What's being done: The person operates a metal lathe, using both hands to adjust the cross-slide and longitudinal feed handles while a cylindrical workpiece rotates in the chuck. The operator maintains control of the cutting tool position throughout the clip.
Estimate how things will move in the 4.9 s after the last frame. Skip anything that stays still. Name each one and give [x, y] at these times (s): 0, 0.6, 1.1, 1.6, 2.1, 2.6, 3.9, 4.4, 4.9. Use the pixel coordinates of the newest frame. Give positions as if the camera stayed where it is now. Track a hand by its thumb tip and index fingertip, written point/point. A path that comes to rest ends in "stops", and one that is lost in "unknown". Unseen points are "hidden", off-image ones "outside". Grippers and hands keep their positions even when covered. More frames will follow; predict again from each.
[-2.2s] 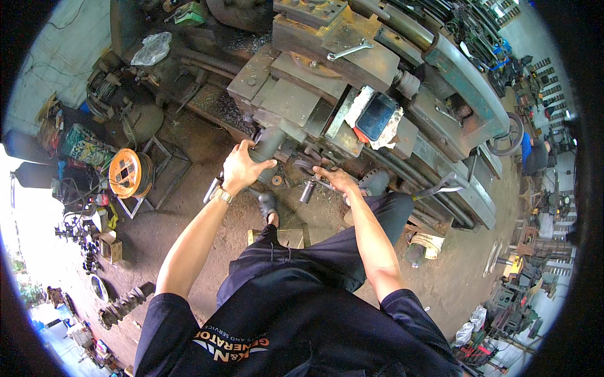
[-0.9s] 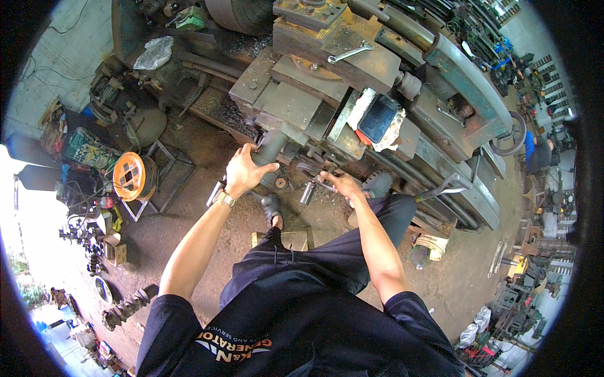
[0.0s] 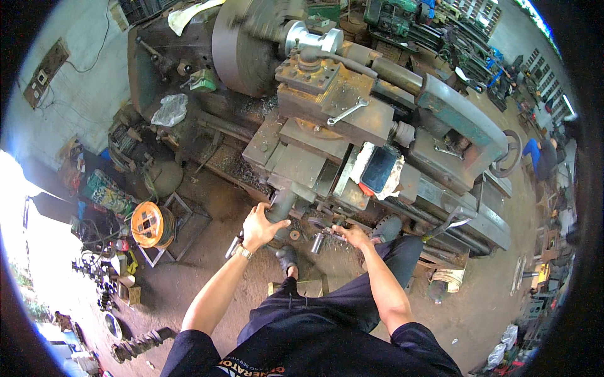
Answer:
right hand: [333, 227]/[339, 231] [333, 229]/[337, 235] [332, 230]/[335, 234] [331, 229]/[331, 233] [331, 228]/[332, 232] [335, 229]/[343, 238] [339, 229]/[339, 236] [339, 230]/[339, 235] [322, 221]/[330, 235]

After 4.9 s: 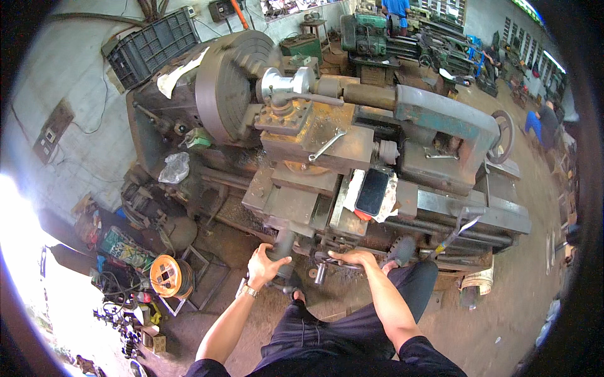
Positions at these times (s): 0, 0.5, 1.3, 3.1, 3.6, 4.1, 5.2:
right hand: [328, 253]/[341, 266] [323, 258]/[342, 250] [327, 257]/[342, 263] [334, 257]/[342, 263] [335, 259]/[341, 261] [337, 257]/[343, 263] [327, 259]/[339, 263]

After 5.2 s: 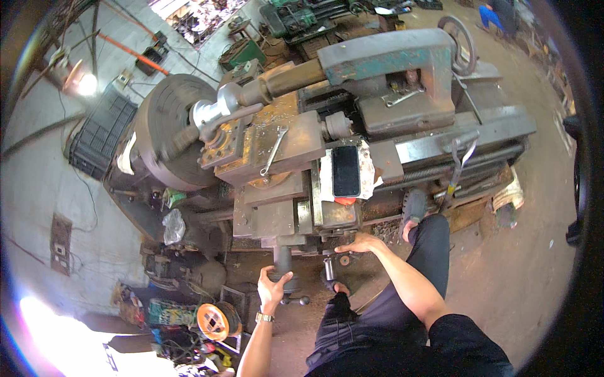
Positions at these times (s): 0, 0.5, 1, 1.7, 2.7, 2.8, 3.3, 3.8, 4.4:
right hand: [336, 253]/[353, 249] [328, 255]/[348, 237] [331, 256]/[347, 240] [334, 257]/[354, 252] [346, 248]/[355, 248] stops

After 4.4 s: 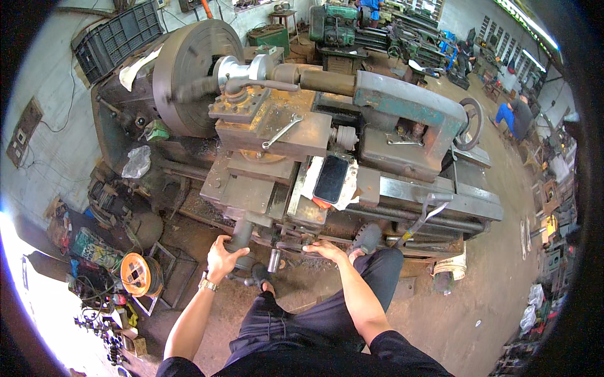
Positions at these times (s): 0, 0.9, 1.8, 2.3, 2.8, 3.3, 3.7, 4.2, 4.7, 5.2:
right hand: [304, 250]/[308, 250] [308, 250]/[310, 250] [284, 246]/[301, 243] [290, 247]/[304, 243] [293, 249]/[305, 243] [296, 247]/[302, 242] [297, 248]/[303, 245] stops

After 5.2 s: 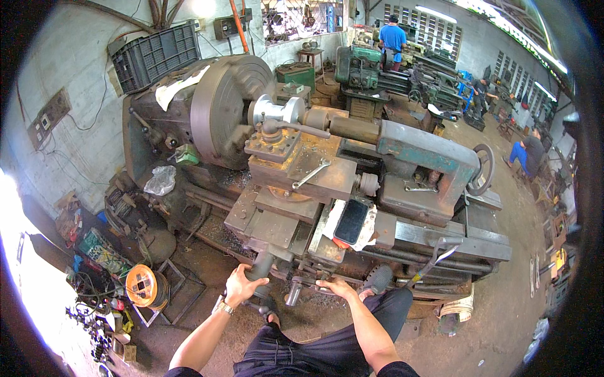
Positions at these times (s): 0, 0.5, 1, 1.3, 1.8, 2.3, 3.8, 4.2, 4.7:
right hand: [317, 284]/[318, 282] [318, 284]/[322, 284] [320, 285]/[322, 286] [320, 283]/[320, 288] [299, 281]/[313, 280] [301, 282]/[311, 285] [308, 283]/[318, 288] stops

